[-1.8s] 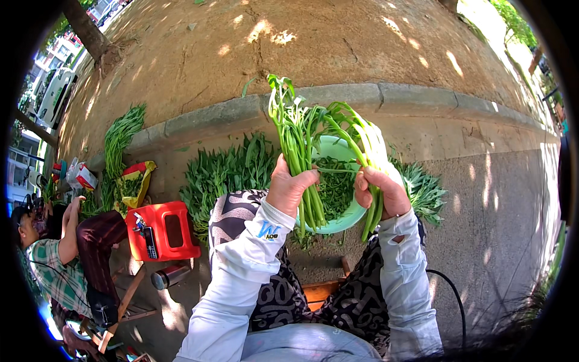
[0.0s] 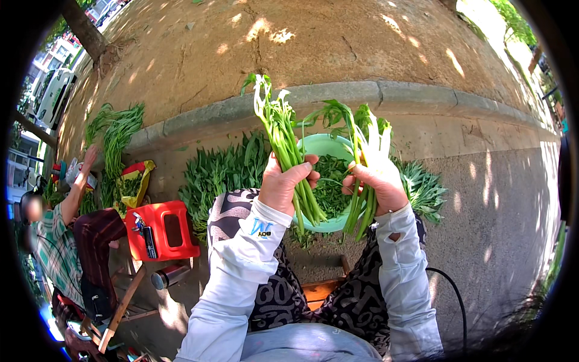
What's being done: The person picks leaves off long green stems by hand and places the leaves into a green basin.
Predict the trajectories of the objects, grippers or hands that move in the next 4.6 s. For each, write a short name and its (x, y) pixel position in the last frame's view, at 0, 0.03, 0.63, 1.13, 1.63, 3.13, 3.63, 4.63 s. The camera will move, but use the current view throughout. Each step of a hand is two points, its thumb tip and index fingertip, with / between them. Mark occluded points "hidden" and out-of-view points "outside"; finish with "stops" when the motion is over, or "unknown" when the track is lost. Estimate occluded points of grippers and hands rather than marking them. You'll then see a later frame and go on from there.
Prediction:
bunch of long green stems: (288, 149) (287, 150) (300, 146) (304, 146) (283, 146) (294, 151) (300, 150) (319, 152)
bunch of long leafy green stems: (369, 161) (369, 161) (379, 156) (378, 156) (382, 155) (368, 159) stops
left hand: (308, 165)/(296, 144) (308, 165)/(296, 143) (322, 179)/(313, 150) (324, 180)/(314, 153) (307, 169)/(295, 149) (314, 169)/(305, 150) (321, 174)/(312, 153) (338, 188)/(332, 162)
right hand: (356, 166)/(356, 161) (356, 167)/(356, 160) (367, 161)/(365, 155) (369, 160)/(365, 156) (378, 159)/(373, 150) (356, 168)/(358, 156) (368, 171)/(362, 155) (375, 165)/(364, 158)

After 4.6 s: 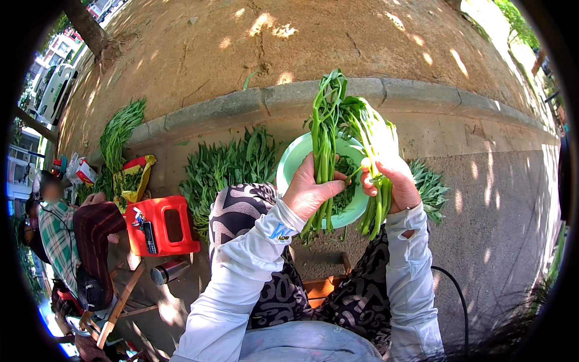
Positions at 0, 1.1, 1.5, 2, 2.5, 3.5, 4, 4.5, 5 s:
bunch of long green stems: (324, 147) (296, 149) (317, 157) (317, 155) (316, 154) (308, 151) (318, 153) (309, 156) (304, 162)
bunch of long leafy green stems: (376, 154) (389, 153) (373, 155) (360, 159) (361, 160) (374, 160) (371, 163) (368, 163) (388, 154)
left hand: (342, 184)/(337, 158) (319, 161)/(310, 147) (335, 169)/(330, 155) (335, 169)/(334, 159) (330, 171)/(329, 160) (331, 169)/(324, 159) (341, 176)/(333, 161) (332, 168)/(324, 158) (318, 153)/(316, 152)
right hand: (381, 161)/(369, 154) (385, 153)/(382, 150) (355, 167)/(359, 157) (340, 177)/(344, 149) (349, 176)/(348, 154) (377, 161)/(370, 149) (371, 164)/(363, 153) (366, 165)/(360, 153) (389, 154)/(382, 139)

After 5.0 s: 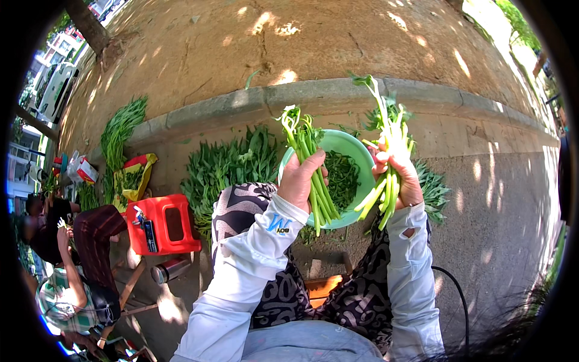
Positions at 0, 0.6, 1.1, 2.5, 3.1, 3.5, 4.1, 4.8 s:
bunch of long green stems: (308, 161) (323, 156) (306, 153) (326, 162) (307, 162) (315, 159) stops
bunch of long leafy green stems: (392, 154) (364, 157) (376, 161) (389, 153) (394, 154) (377, 156) (363, 158) (383, 155)
left hand: (322, 153)/(319, 152) (340, 165)/(339, 158) (323, 154)/(317, 146) (345, 186)/(337, 170) (327, 164)/(320, 158) (329, 155)/(327, 152) (323, 154)/(324, 154) (326, 154)/(326, 147)
right hand: (393, 155)/(385, 139) (344, 178)/(345, 148) (363, 168)/(364, 155) (382, 161)/(380, 152) (388, 158)/(384, 147) (362, 168)/(362, 156) (348, 181)/(348, 158) (367, 163)/(368, 157)

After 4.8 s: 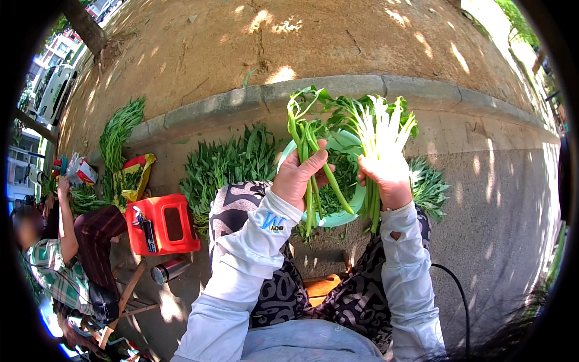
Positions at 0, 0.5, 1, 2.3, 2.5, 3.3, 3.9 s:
bunch of long green stems: (308, 156) (310, 155) (290, 158) (308, 151) (306, 151) (305, 161) (314, 155)
bunch of long leafy green stems: (380, 152) (358, 155) (377, 156) (364, 159) (367, 159) (386, 151) (361, 155)
left hand: (322, 152)/(322, 144) (335, 163)/(330, 152) (303, 145)/(303, 145) (335, 159)/(328, 143) (330, 157)/(324, 145) (309, 144)/(315, 147) (332, 157)/(335, 154)
right hand: (363, 161)/(364, 154) (336, 180)/(345, 144) (367, 162)/(363, 156) (364, 171)/(353, 163) (366, 170)/(355, 167) (376, 156)/(374, 150) (348, 176)/(349, 154)

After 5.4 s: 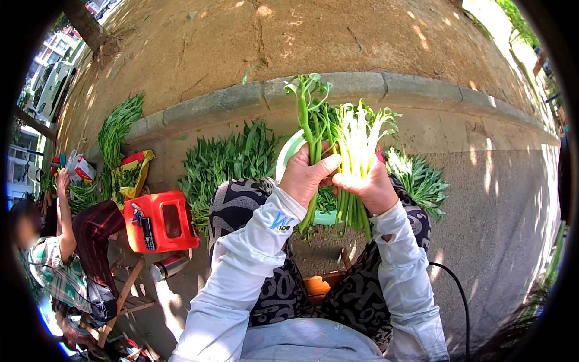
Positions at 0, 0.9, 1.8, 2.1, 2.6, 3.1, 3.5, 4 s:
bunch of long green stems: (314, 149) (304, 144) (306, 148) (297, 147) (309, 147) (311, 150) (304, 150) (282, 147)
bunch of long leafy green stems: (356, 156) (385, 151) (377, 154) (378, 153) (375, 154) (389, 149) stops
left hand: (337, 156)/(337, 146) (305, 138)/(312, 126) (321, 151)/(325, 140) (319, 151)/(316, 143) (333, 162)/(329, 153) (332, 165)/(331, 157) (323, 160)/(321, 152) (301, 143)/(298, 137)
right hand: (339, 177)/(340, 155) (372, 159)/(372, 151) (362, 163)/(363, 151) (372, 163)/(368, 155) (378, 166)/(368, 153) (390, 155)/(381, 147) stops

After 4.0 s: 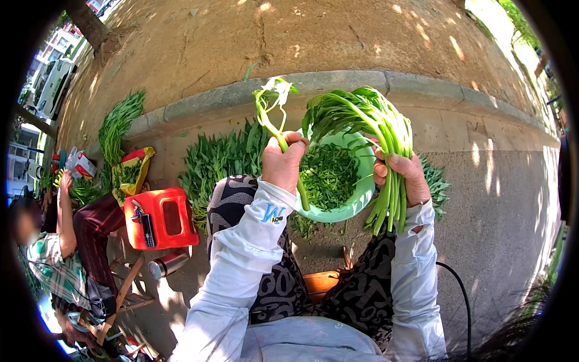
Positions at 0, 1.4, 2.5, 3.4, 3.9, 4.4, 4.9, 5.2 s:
bunch of long leafy green stems: (392, 147) (360, 151) (373, 152) (399, 136) (406, 135) (409, 135) (414, 136) (414, 136)
long narrow green leaf: hidden hidden hidden (338, 154) (339, 161) (326, 156) (330, 153) (316, 136)
left hand: (302, 141)/(300, 135) (346, 159)/(355, 164) (334, 148)/(328, 140) (324, 168)/(334, 160) (315, 186)/(326, 179) (293, 172)/(307, 170) (295, 166)/(296, 162) (279, 146)/(277, 144)
right hand: (393, 154)/(383, 146) (347, 173)/(352, 145) (379, 168)/(364, 153) (412, 152)/(390, 147) (420, 148)/(400, 144) (422, 146)/(402, 140) (425, 146)/(407, 140) (426, 146)/(407, 141)

